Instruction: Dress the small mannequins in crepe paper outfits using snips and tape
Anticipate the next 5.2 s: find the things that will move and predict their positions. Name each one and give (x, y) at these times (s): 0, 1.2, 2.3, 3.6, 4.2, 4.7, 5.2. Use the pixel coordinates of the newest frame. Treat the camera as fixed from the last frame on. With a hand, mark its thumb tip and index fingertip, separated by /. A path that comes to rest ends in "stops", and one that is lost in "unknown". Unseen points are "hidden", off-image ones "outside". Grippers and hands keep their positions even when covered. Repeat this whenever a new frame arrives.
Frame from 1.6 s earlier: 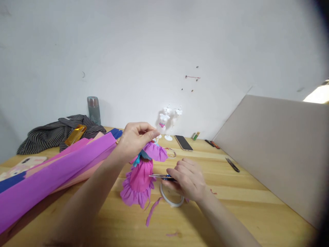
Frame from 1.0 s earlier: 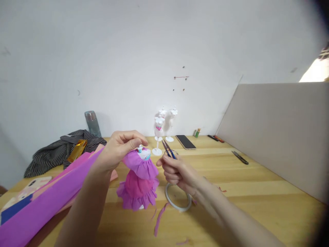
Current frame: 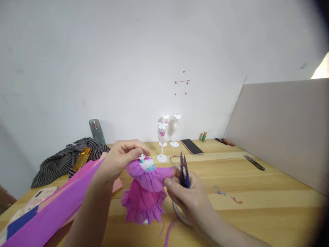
blue thread snips: (185, 172) (177, 166) (156, 146) (163, 150) (161, 147) (160, 154) (149, 145)
left hand: (145, 149)/(148, 156) (147, 151)/(149, 159) (144, 153)/(151, 155) (143, 151)/(148, 156) (143, 151)/(149, 156) (144, 152)/(149, 155) (145, 147)/(146, 133)
right hand: (162, 177)/(172, 186) (156, 167)/(162, 176) (147, 158)/(152, 161) (151, 163)/(156, 167) (154, 156)/(152, 155) (152, 160)/(154, 170) (142, 154)/(142, 157)

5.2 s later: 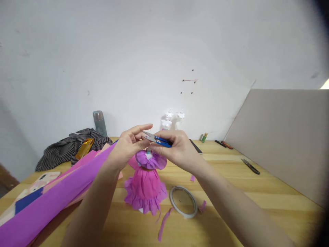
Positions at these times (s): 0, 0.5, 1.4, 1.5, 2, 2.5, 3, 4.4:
blue thread snips: (157, 139) (158, 137) (166, 189) (163, 192) (166, 192) (164, 199) (160, 202) (156, 144)
left hand: (154, 141)/(154, 128) (138, 144)/(141, 145) (140, 159)/(135, 149) (140, 159)/(134, 149) (141, 160)/(136, 150) (142, 161)/(137, 152) (139, 156)/(138, 154) (142, 150)/(139, 144)
right hand: (150, 147)/(150, 150) (152, 142)/(149, 144) (166, 173)/(156, 165) (165, 175)/(155, 166) (165, 177)/(154, 169) (168, 179)/(154, 168) (166, 181)/(150, 172) (144, 147)/(146, 153)

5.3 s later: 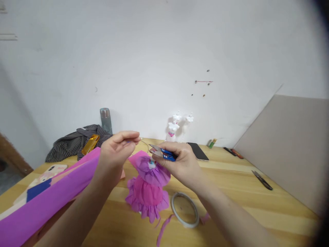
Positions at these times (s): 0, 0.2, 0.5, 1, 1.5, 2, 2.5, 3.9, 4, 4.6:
mannequin in pink and purple crepe dress: (149, 188) (149, 188) (148, 186) (151, 180) (157, 183) (156, 185) (158, 184) (153, 186) stops
blue thread snips: (162, 153) (159, 147) (152, 143) (155, 140) (167, 142) (172, 149) (172, 149) (170, 150) stops
left hand: (137, 143)/(137, 136) (132, 144)/(133, 138) (135, 145)/(136, 142) (138, 148)/(140, 143) (142, 150)/(145, 146) (140, 158)/(152, 159) (146, 159)/(152, 163) (151, 161)/(157, 159) (153, 161)/(159, 157) (158, 158)/(157, 160)
right hand: (151, 155)/(152, 161) (150, 153)/(157, 159) (147, 149)/(154, 152) (146, 147)/(158, 151) (157, 148)/(160, 152) (158, 152)/(158, 152) (159, 152)/(158, 151) (158, 154)/(156, 154) stops

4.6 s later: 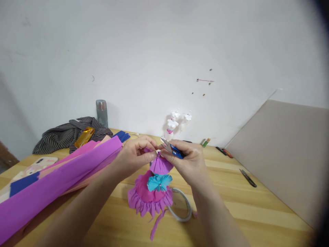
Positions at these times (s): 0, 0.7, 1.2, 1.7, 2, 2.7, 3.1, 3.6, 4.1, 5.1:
mannequin in pink and purple crepe dress: (153, 183) (152, 182) (151, 180) (152, 178) (153, 177) stops
blue thread snips: (172, 148) (173, 148) (166, 133) (159, 131) (158, 132) (164, 139) (165, 143) (166, 142) (164, 142) (162, 143)
left hand: (159, 155)/(158, 157) (153, 141)/(152, 150) (155, 141)/(152, 148) (157, 142)/(154, 135) (156, 141)/(154, 136) (158, 144)/(152, 148) (158, 145)/(153, 146) (158, 145)/(153, 147) (158, 146)/(153, 148) (158, 148)/(156, 148)
right hand: (158, 151)/(156, 151) (159, 151)/(155, 142) (168, 137)/(168, 144) (155, 140)/(163, 145) (153, 145)/(160, 146) (168, 139)/(167, 148) (166, 144)/(171, 153) (165, 142)/(171, 152) (162, 143)/(167, 151) (159, 144)/(162, 153)

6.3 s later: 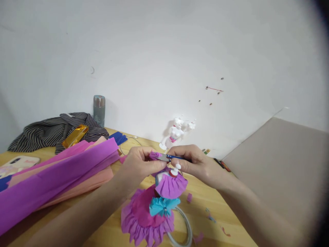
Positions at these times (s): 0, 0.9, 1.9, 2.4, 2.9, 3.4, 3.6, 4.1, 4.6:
mannequin in pink and purple crepe dress: (156, 205) (157, 205) (154, 205) (140, 203) (145, 207) (148, 207) (149, 209) (152, 206) (153, 202)
blue thread snips: (168, 157) (173, 144) (229, 195) outside (179, 166) (169, 150) (171, 150) (175, 150) (177, 150)
short purple crepe offcut: hidden (162, 141) (208, 172) (181, 223) (177, 154) (168, 140) (168, 141) (173, 141) (176, 141)
left hand: (171, 165)/(161, 168) (169, 161)/(160, 167) (161, 164)/(163, 153) (149, 145)/(157, 147) (152, 143)/(160, 146) (155, 148)/(161, 148) (148, 150)/(155, 146) (151, 171)/(155, 164) (150, 174)/(155, 179)
right hand: (168, 161)/(172, 170) (178, 148)/(172, 157) (233, 203)/(212, 198) outside (165, 179)/(166, 173) (160, 157)/(161, 160) (160, 158)/(163, 163) (165, 156)/(166, 161) (166, 156)/(167, 161)

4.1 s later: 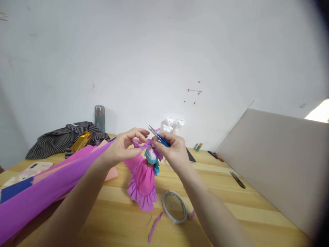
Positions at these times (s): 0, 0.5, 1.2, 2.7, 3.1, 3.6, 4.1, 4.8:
mannequin in pink and purple crepe dress: (146, 173) (147, 172) (152, 170) (147, 169) (146, 169) (149, 170) (152, 168) (156, 166)
blue thread snips: (159, 137) (161, 136) (166, 137) (161, 136) (174, 145) (170, 158) (169, 145) (163, 139)
long thin purple crepe strip: (154, 226) (154, 226) hidden (149, 199) (148, 199) (148, 200) (149, 199) (150, 197)
short purple crepe offcut: (157, 130) (159, 130) (165, 131) (159, 130) (169, 136) (166, 148) (168, 138) (159, 132)
left hand: (143, 151)/(146, 146) (144, 154)/(147, 157) (145, 150)/(149, 151) (144, 139)/(142, 125) (143, 139)/(141, 128) (147, 144)/(146, 133) (147, 143)/(148, 134) (146, 145)/(148, 136)
right hand: (153, 141)/(154, 146) (154, 141)/(155, 145) (158, 140)/(159, 144) (154, 139)/(153, 139) (164, 146)/(160, 143) (162, 157)/(159, 157) (163, 146)/(156, 140) (162, 140)/(155, 140)

